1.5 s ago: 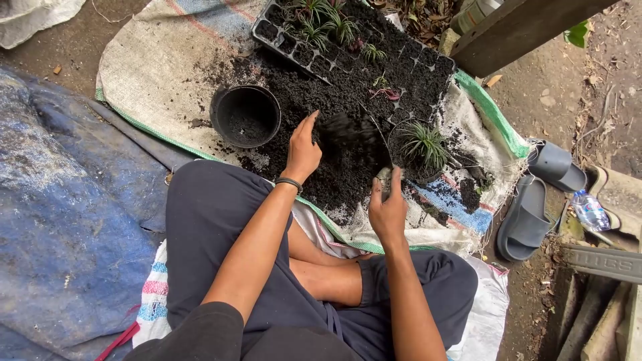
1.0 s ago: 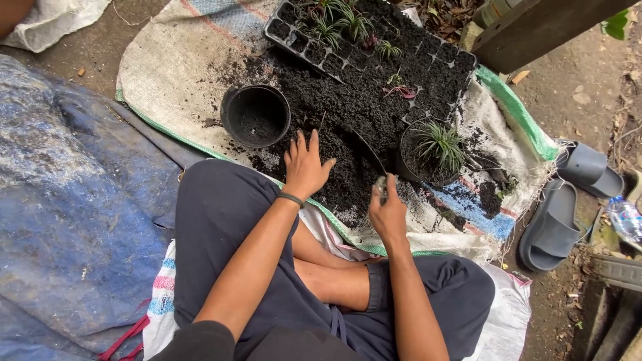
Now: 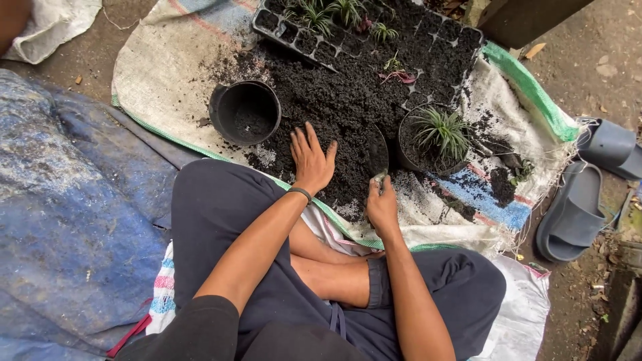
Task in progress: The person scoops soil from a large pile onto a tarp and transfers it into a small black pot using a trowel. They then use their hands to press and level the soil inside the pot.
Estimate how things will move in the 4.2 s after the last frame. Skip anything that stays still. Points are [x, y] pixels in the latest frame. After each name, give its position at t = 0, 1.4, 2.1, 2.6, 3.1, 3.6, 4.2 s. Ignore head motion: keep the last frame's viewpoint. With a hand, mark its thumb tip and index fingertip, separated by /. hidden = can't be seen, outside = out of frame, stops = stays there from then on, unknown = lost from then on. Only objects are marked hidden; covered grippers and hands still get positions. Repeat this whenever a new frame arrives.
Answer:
metal garden trowel: [378, 165] [375, 140] [365, 149] [384, 162] [359, 167] [350, 167] [365, 146]
left hand: [335, 139]/[307, 122] [311, 138]/[319, 101] [341, 147]/[319, 123] [326, 137]/[293, 123] [330, 142]/[308, 122] [340, 131]/[311, 105] [325, 124]/[320, 112]
right hand: [377, 182]/[388, 179] [375, 168]/[386, 149] [374, 174]/[381, 157] [375, 182]/[391, 177] [356, 182]/[367, 180] [349, 176]/[356, 176] [361, 174]/[377, 155]

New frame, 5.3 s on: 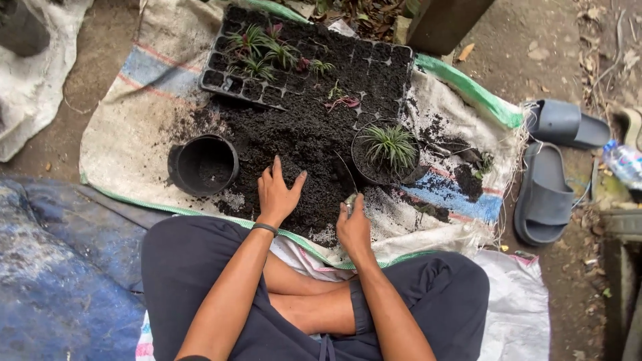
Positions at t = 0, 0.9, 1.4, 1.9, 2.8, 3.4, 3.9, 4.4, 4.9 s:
metal garden trowel: [350, 187] [334, 189] [331, 188] [318, 220] [327, 189] [319, 199] [351, 227] [337, 192] [375, 203]
left hand: [305, 172]/[275, 158] [296, 157]/[281, 147] [287, 185]/[276, 156] [280, 191]/[274, 182] [287, 153]/[287, 144] [290, 151]/[290, 141] [293, 150]/[292, 140] [298, 151]/[290, 139] [302, 158]/[281, 142]
right hand: [344, 206]/[358, 197] [330, 206]/[346, 195] [338, 215]/[347, 192] [335, 235]/[337, 217] [330, 211]/[347, 194] [321, 214]/[332, 196] [364, 243]/[366, 221] [344, 207]/[352, 191] [374, 228]/[387, 220]

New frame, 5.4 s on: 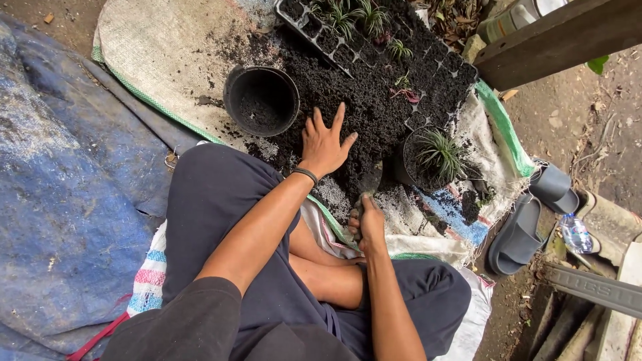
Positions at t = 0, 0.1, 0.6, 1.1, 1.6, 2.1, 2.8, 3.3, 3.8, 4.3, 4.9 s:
metal garden trowel: [369, 187] [367, 182] [366, 174] [374, 159] [371, 160] [372, 172] [363, 168] [395, 156] [356, 174] [396, 182] [354, 202]
left hand: [356, 132]/[340, 103] [359, 135]/[342, 104] [358, 153]/[333, 104] [333, 130]/[343, 103] [320, 135]/[318, 115] [342, 134]/[321, 105] [355, 139]/[343, 110] [351, 122]/[353, 93] [321, 165]/[309, 129] [323, 151]/[319, 125] [343, 152]/[323, 125]
right hand: [367, 196]/[367, 195] [368, 188]/[368, 188] [367, 180]/[366, 182] [371, 178]/[379, 169] [372, 180]/[379, 168] [373, 188]/[372, 188] [368, 177]/[358, 180] [388, 177]/[399, 163] [361, 194]/[366, 180] [395, 201]/[400, 195] [352, 213]/[342, 211]

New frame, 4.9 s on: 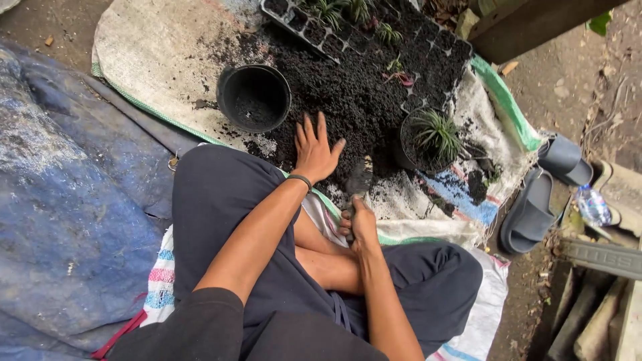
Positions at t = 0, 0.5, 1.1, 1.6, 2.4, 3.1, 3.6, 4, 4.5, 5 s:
metal garden trowel: [358, 187] [348, 163] [386, 143] [342, 181] [335, 183] [377, 182] [385, 161] [402, 141] [371, 137] [359, 115]
left hand: [342, 138]/[320, 113] [351, 138]/[336, 106] [319, 134]/[327, 103] [338, 116]/[328, 105] [322, 103]/[318, 99] [329, 114]/[318, 93] [325, 119]/[308, 96] [330, 111]/[308, 85] [327, 104]/[304, 80] [329, 109]/[309, 83]
right hand: [357, 198]/[347, 198] [351, 165]/[344, 169] [384, 169]/[401, 156] [351, 198]/[355, 177] [342, 207]/[351, 192] [394, 204]/[394, 186] [395, 188]/[399, 169] [399, 168]/[407, 157] [371, 158]/[385, 142] [357, 136]/[369, 117]

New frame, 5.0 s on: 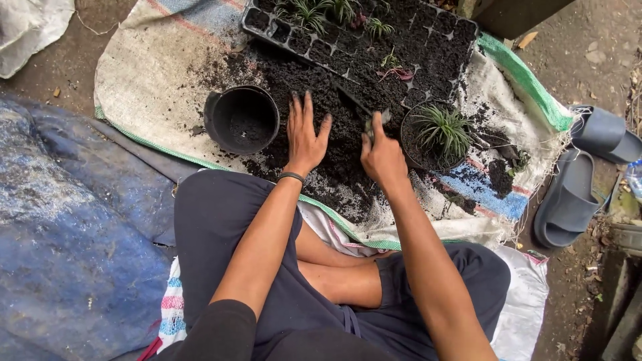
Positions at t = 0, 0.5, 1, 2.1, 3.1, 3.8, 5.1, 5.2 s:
metal garden trowel: [362, 112] [393, 169] [369, 158] [379, 150] [354, 170] [369, 202] [384, 151] [383, 150]
left hand: [329, 113]/[307, 89] [331, 123]/[304, 103] [350, 125]/[323, 94] [311, 133]/[314, 106] [305, 124]/[299, 109] [307, 119]/[300, 107] [313, 142]/[310, 121] [318, 147]/[316, 126]
right hand: [362, 135]/[373, 113] [386, 185]/[399, 180] [370, 169]/[373, 169] [384, 176]/[394, 154] [376, 189]/[373, 167] [395, 218]/[387, 194] [391, 175]/[397, 157] [388, 172]/[394, 154]

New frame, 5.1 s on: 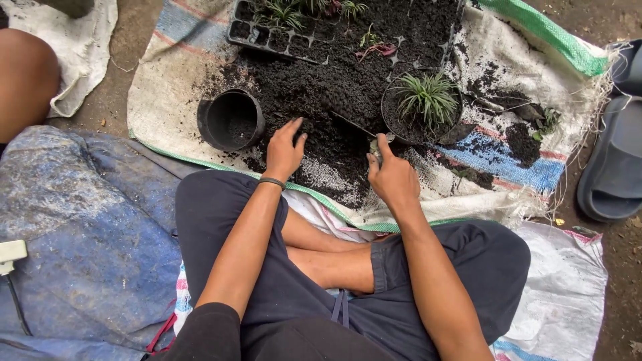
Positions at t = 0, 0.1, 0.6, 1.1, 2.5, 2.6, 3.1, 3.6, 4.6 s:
metal garden trowel: [363, 133] [363, 132] [363, 128] [381, 143] [343, 149] [341, 148] [336, 134] [357, 126] [345, 111]
left hand: [304, 136]/[300, 118] [310, 140]/[306, 121] [324, 153]/[317, 132] [306, 115]/[287, 99] [322, 122]/[300, 98] [322, 120]/[298, 97] [316, 121]/[299, 94] [303, 123]/[286, 107] [301, 115]/[300, 117]
right hand: [372, 156]/[380, 138] [369, 153]/[378, 135] [368, 153]/[379, 133] [381, 170]/[394, 158] [348, 158]/[343, 167] [345, 158]/[339, 168] [337, 158]/[347, 147] [355, 152]/[360, 153] [347, 138]/[359, 137]

